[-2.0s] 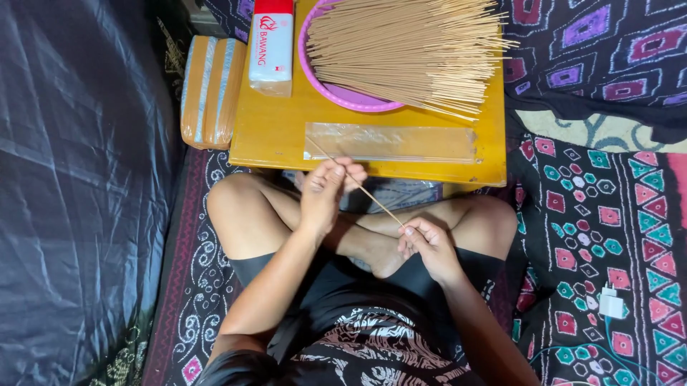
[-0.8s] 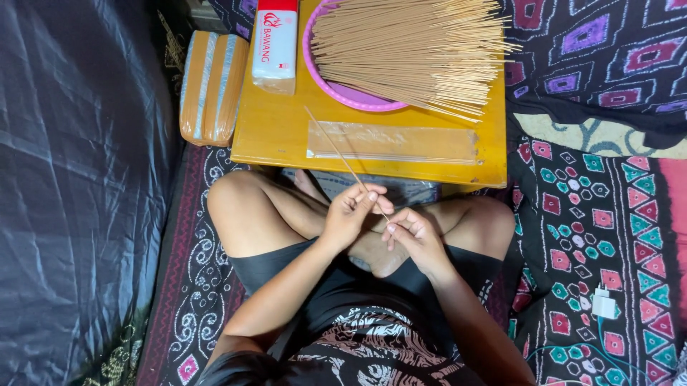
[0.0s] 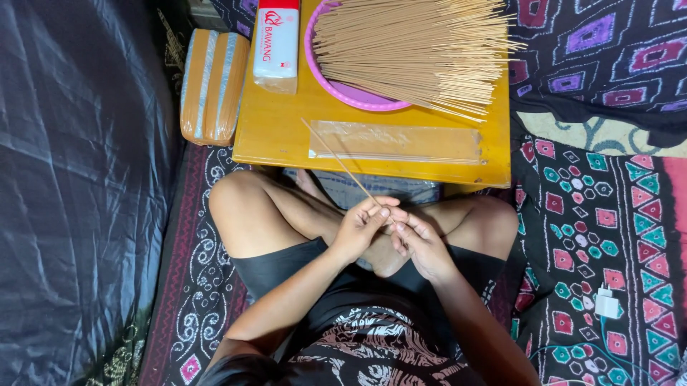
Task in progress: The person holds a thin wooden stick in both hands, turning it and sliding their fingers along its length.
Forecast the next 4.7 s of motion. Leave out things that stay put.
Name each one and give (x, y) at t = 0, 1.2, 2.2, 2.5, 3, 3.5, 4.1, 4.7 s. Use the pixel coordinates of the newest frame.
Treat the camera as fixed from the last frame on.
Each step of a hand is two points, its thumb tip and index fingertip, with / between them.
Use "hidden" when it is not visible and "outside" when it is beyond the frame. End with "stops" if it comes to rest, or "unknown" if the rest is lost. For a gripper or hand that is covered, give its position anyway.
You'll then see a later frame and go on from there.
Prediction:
thin wooden stick: (350, 174) (346, 182) (350, 184) (350, 184) (343, 175) (351, 171) (350, 198) (364, 164)
left hand: (387, 210)/(396, 199) (341, 174)/(356, 166) (334, 166)/(349, 160) (336, 168)/(350, 157) (353, 178)/(358, 162) (374, 199)/(383, 184) (315, 141)/(325, 128) (386, 203)/(396, 192)
right hand: (397, 222)/(386, 213) (401, 230)/(394, 236) (408, 224)/(401, 232) (408, 226)/(398, 234) (400, 226)/(389, 232) (391, 229)/(386, 233) (388, 257)/(386, 260) (391, 225)/(385, 230)

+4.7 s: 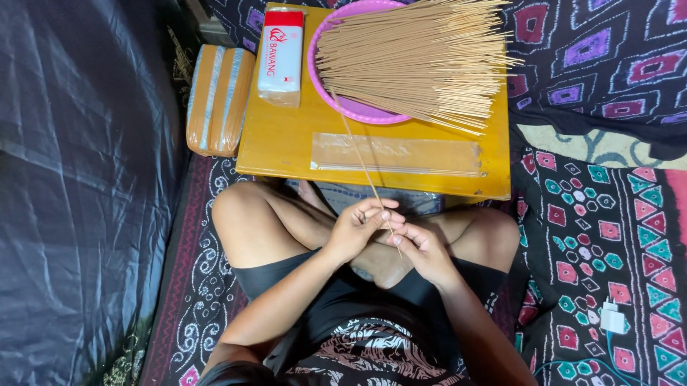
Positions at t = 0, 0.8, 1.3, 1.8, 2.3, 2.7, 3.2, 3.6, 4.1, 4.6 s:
thin wooden stick: (366, 174) (360, 188) (358, 182) (356, 206) (362, 186) (362, 206) (360, 176) (353, 195) stops
left hand: (388, 213)/(398, 201) (363, 189)/(373, 182) (363, 187)/(374, 182) (334, 167)/(348, 163) (362, 189)/(375, 186) (336, 166)/(348, 159) (371, 197)/(381, 192) (322, 154)/(336, 150) (304, 143)/(320, 137) (329, 166)/(341, 158)
right hand: (393, 234)/(387, 239) (390, 246)/(388, 253) (387, 249)/(391, 248) (388, 260)/(390, 256) (388, 240)/(384, 242) (390, 246)/(386, 252) (387, 234)/(382, 240) (394, 248)/(390, 248) (396, 250)/(396, 247) (390, 249)/(392, 243)

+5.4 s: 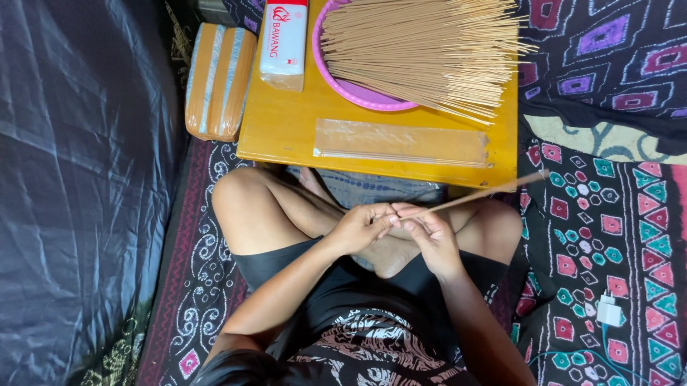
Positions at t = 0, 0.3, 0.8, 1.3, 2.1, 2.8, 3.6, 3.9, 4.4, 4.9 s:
thin wooden stick: (468, 198) (481, 186) (463, 191) (457, 202) (457, 198) (458, 195) (448, 198) (449, 181) (457, 178) (458, 198)
left hand: (396, 216)/(398, 226) (395, 223)/(397, 226) (391, 236)/(391, 241) (381, 238)/(383, 240) (386, 237)/(386, 244) (388, 232)/(386, 238) (382, 233)/(381, 238) (395, 228)/(393, 231) (395, 222)/(398, 232) (374, 227)/(380, 233)
right hand: (406, 222)/(400, 210) (440, 205)/(434, 199) (439, 210)/(431, 203) (472, 197)/(469, 188) (495, 180)/(496, 166) (462, 193)/(464, 183) (480, 179)/(485, 164) (423, 204)/(422, 193) (429, 202)/(424, 191) (506, 177)/(492, 164)

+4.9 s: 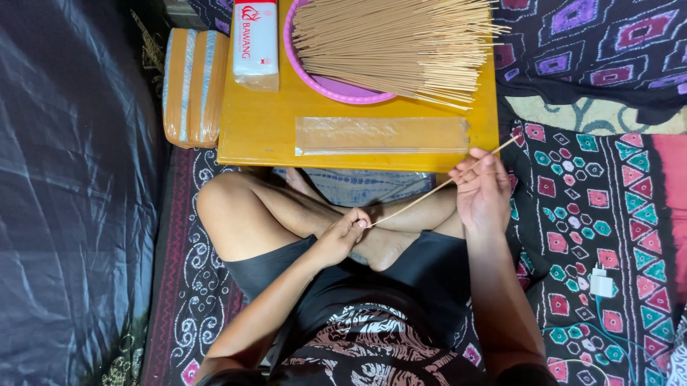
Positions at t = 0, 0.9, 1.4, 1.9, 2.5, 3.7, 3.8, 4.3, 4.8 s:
thin wooden stick: (444, 184) (442, 171) (439, 181) (441, 191) (450, 170) (429, 189) (430, 187) (432, 173) (428, 182)
left hand: (364, 221)/(370, 226) (376, 223)/(377, 226) (373, 229)/(370, 238) (374, 233)/(373, 245) (391, 218)/(391, 223) (369, 228)/(370, 226) (371, 226)/(370, 227) (379, 220)/(379, 230) (374, 223)/(377, 236)
right hand: (489, 159)/(475, 148) (429, 183)/(419, 171) (449, 174)/(442, 163) (508, 155)/(507, 143) (407, 200)/(406, 194) (473, 160)/(469, 150) (459, 165)/(456, 155) (426, 181)/(421, 172) (446, 168)/(449, 153)

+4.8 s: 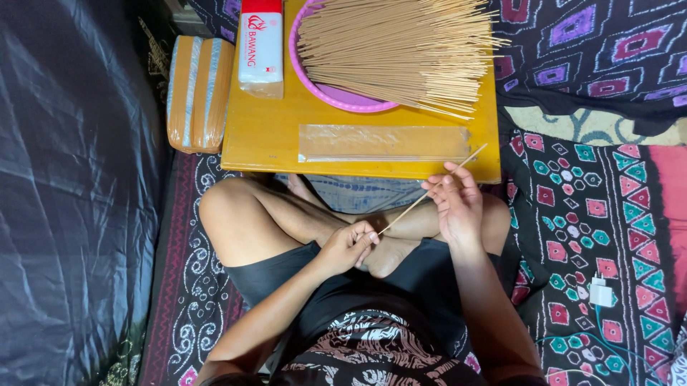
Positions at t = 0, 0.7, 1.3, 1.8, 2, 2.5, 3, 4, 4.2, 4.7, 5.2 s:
thin wooden stick: (428, 192) (427, 199) (437, 181) (451, 189) (443, 187) (436, 193) (435, 200) (436, 194) (436, 186) (432, 204) (437, 188)
right hand: (446, 178)/(449, 163) (463, 177)/(464, 164) (392, 217)/(390, 213) (447, 188)/(440, 188) (428, 195)/(423, 195) (448, 182)/(442, 177) (474, 173)/(470, 163) (444, 189)/(436, 180) (410, 208)/(401, 200) (498, 174)/(482, 164) (411, 204)/(399, 200)

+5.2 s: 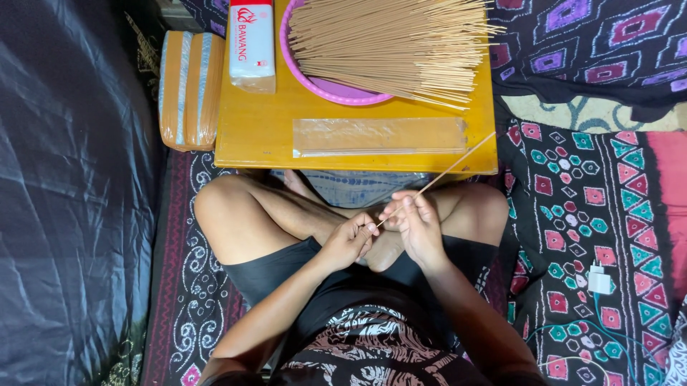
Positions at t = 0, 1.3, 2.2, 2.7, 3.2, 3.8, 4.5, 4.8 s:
left hand: (372, 223)/(377, 233) (368, 227)/(366, 233) (372, 226)/(370, 234) (377, 229)/(375, 234) (371, 229)/(370, 236) (375, 224)/(375, 228) (375, 203)/(371, 206) (374, 205)/(369, 207)
right hand: (407, 198)/(395, 195) (447, 171)/(440, 158) (458, 175)/(447, 159) (417, 194)/(419, 176) (453, 177)/(463, 156) (431, 183)/(435, 168) (414, 189)/(417, 179) (417, 186)/(415, 179)

